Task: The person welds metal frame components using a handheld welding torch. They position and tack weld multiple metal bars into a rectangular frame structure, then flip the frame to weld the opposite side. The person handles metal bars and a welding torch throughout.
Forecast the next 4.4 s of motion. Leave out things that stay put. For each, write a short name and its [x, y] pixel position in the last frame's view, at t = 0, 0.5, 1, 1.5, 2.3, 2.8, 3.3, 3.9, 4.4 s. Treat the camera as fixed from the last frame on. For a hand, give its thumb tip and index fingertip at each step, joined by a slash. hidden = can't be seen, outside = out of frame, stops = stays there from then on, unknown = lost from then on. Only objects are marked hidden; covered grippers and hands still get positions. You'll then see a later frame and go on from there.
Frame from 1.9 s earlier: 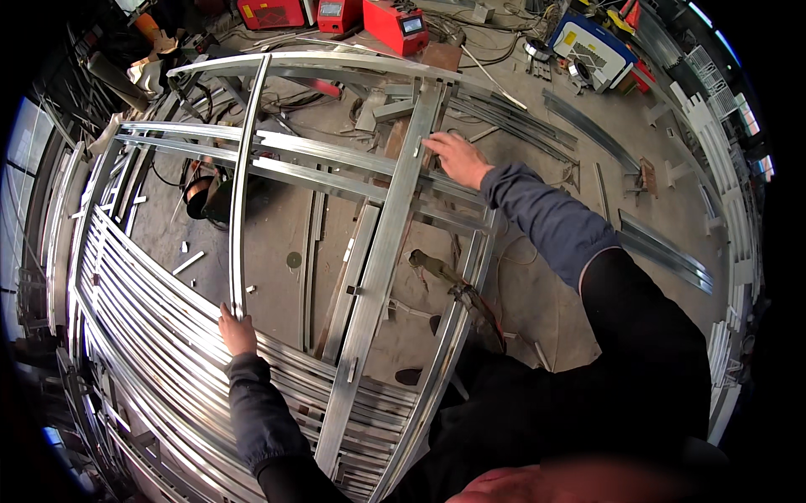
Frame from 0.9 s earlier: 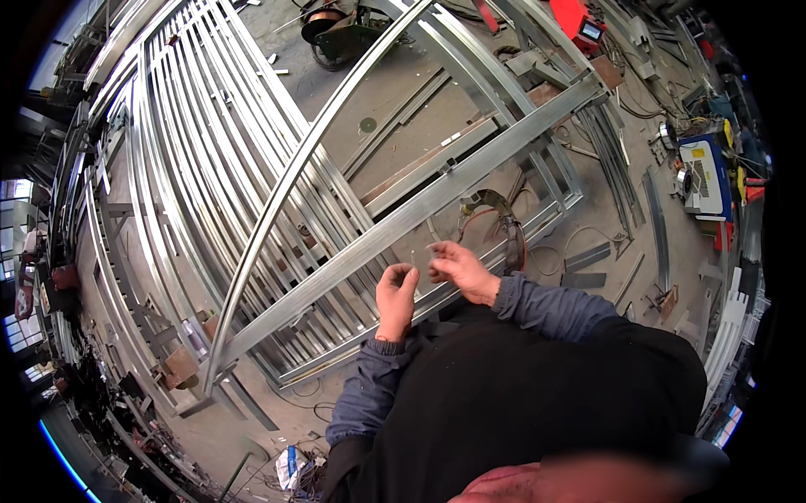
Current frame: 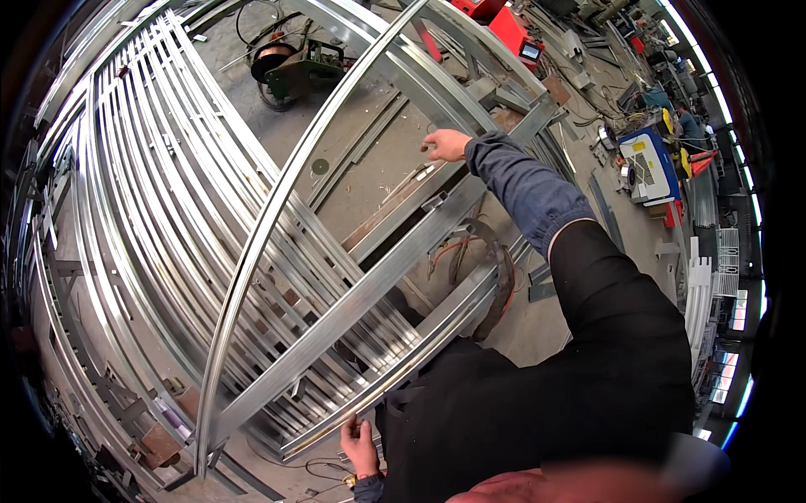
narrow grooved metal bar: [288, 177] [288, 177] [288, 177] [288, 177] [211, 362] [202, 319] [209, 315] stops
wide steel tube with brackets: [393, 267] [393, 267] [393, 267] [393, 267] [393, 267] [393, 267] [393, 267] [314, 334] [367, 363]
small metal piece: [427, 147] [410, 148] [307, 311] [318, 414] [265, 430] [244, 423] [267, 438] [353, 383] [396, 337]
left hand: [365, 422]/[355, 414] [366, 426]/[357, 421] [266, 451]/[254, 451] [276, 450]/[266, 446] [207, 470]/[194, 463] [171, 446]/[166, 440] outside/[198, 497] [252, 420]/[230, 398] [295, 455]/[275, 437]
right hand: [426, 157]/[421, 145] [407, 160]/[408, 156] [315, 321]/[299, 313] [308, 424]/[314, 420] [260, 438]/[261, 434] [240, 431]/[241, 427] [264, 444]/[264, 441] [339, 389]/[339, 381] [392, 326]/[401, 336]

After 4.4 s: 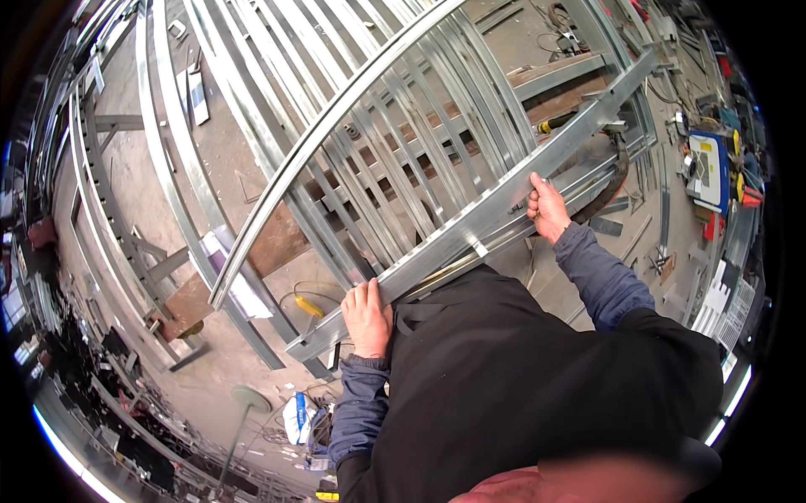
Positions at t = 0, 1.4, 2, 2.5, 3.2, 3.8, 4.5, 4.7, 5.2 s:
wide steel tube with brackets: [489, 210] [429, 258] [445, 252] [484, 204] [374, 254] [126, 344] [86, 275] [101, 240] [110, 153]
small metal piece: [534, 184] [306, 203] [303, 227] [303, 227] [303, 227] hidden hidden hidden hidden
left hand: [386, 307]/[372, 278] [391, 344]/[379, 333] [370, 314]/[355, 294] [363, 311]/[354, 297] [315, 372]/[292, 362] [333, 394]/[319, 395] [182, 284]/[180, 281] [176, 269]/[175, 268] [234, 252]/[214, 230]
right hand: [534, 171]/[536, 185] [322, 218]/[319, 210] [394, 189]/[382, 181] [563, 123]/[554, 126] [439, 129]/[411, 126] [169, 346]/[183, 333] [119, 252]/[112, 231] [226, 268]/[207, 244] [384, 183]/[391, 159]

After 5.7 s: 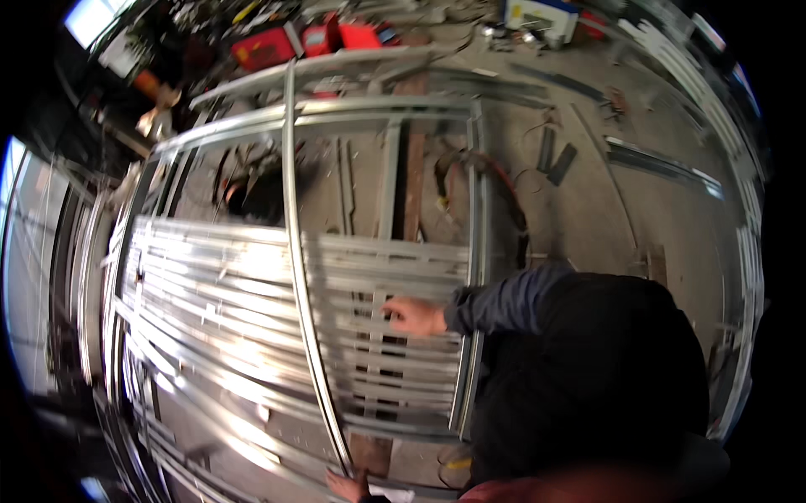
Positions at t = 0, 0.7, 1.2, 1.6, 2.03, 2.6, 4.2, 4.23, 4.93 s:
narrow grooved metal bar: [297, 264] [308, 349] [329, 262] [357, 160] [346, 157] [297, 170] [325, 162] [322, 174] [390, 439]
left hand: [357, 463]/[324, 460] [362, 457]/[332, 457] [414, 469]/[398, 471] [511, 400]/[500, 409] [522, 373]/[512, 385] [529, 358]/[524, 372] [461, 303]/[446, 305] [472, 322]/[457, 324] [584, 457]/[575, 465]
right hand: [389, 327]/[380, 312] [466, 290]/[453, 282] [425, 230]/[422, 226] [350, 183]/[359, 189] [344, 197]/[349, 198] [339, 260]/[342, 244] [462, 217]/[459, 211] [463, 220]/[463, 214] [555, 458]/[541, 469]

